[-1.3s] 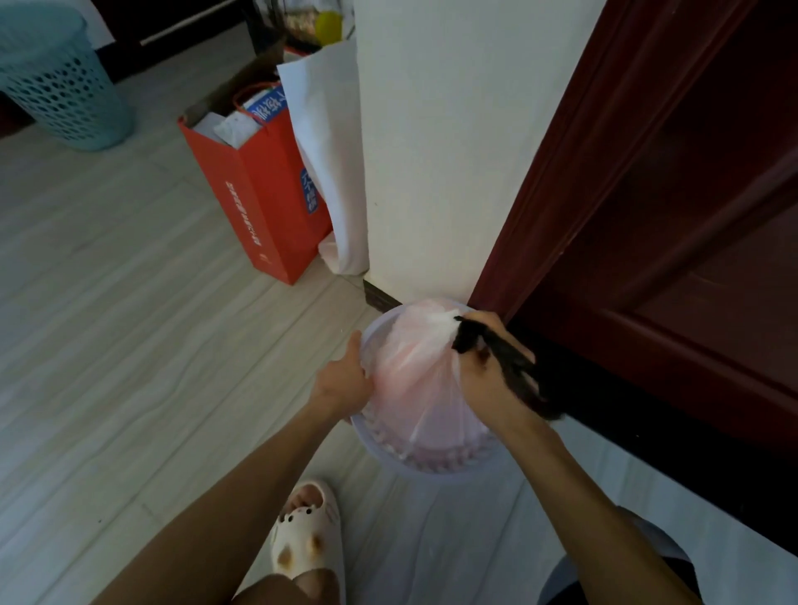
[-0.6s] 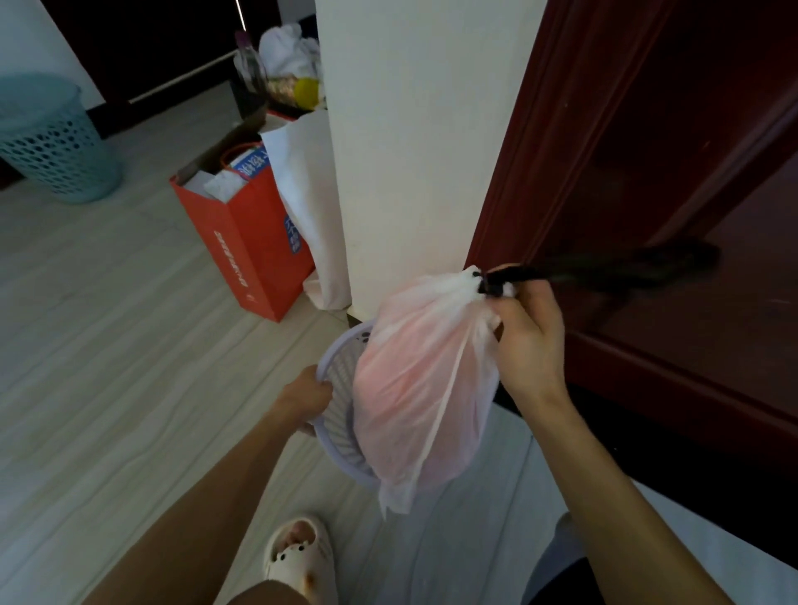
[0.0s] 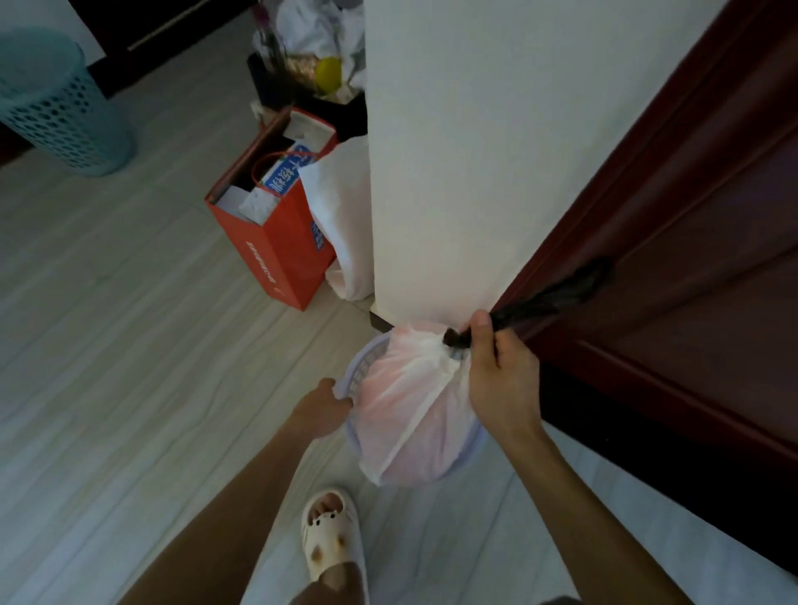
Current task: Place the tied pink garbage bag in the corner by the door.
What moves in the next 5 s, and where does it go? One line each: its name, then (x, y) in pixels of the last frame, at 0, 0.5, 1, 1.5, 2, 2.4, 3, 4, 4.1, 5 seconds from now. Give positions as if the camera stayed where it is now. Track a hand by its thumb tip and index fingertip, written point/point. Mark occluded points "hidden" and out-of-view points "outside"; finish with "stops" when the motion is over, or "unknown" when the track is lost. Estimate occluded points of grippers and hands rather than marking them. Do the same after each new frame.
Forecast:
pink garbage bag with black drawstring: (415, 402) (368, 298) hidden hidden hidden hidden hidden hidden hidden hidden
left hand: (349, 398)/(329, 382) (198, 403)/(214, 371) unknown
right hand: (481, 316)/(470, 352) (452, 167)/(614, 239) unknown

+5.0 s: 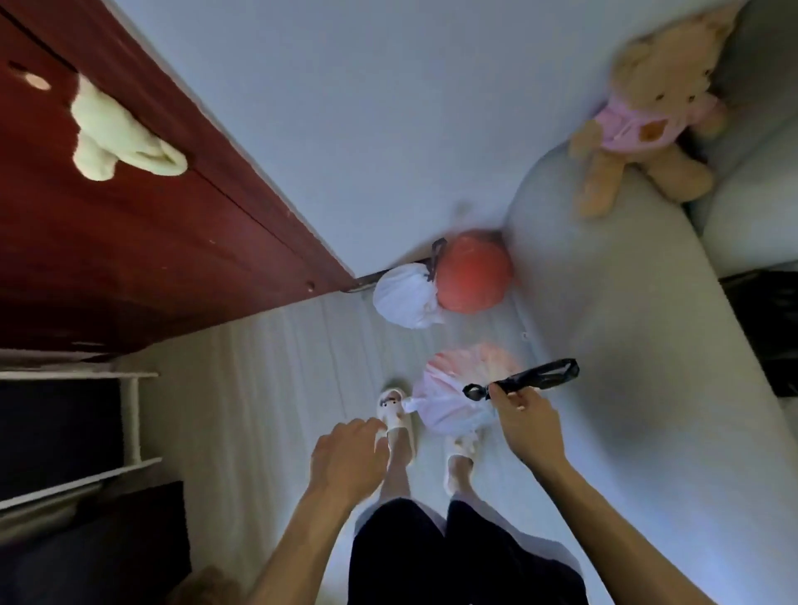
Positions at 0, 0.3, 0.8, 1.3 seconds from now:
pink garbage bag with black drawstring: (461, 388) (463, 338) (446, 310) (434, 320)
left hand: (387, 432)/(387, 423) (407, 331)/(413, 316) (386, 216)/(406, 172) (384, 216)/(404, 172)
right hand: (497, 385)/(496, 407) (495, 348)/(494, 368) (464, 292)/(461, 301) (451, 299)/(451, 309)

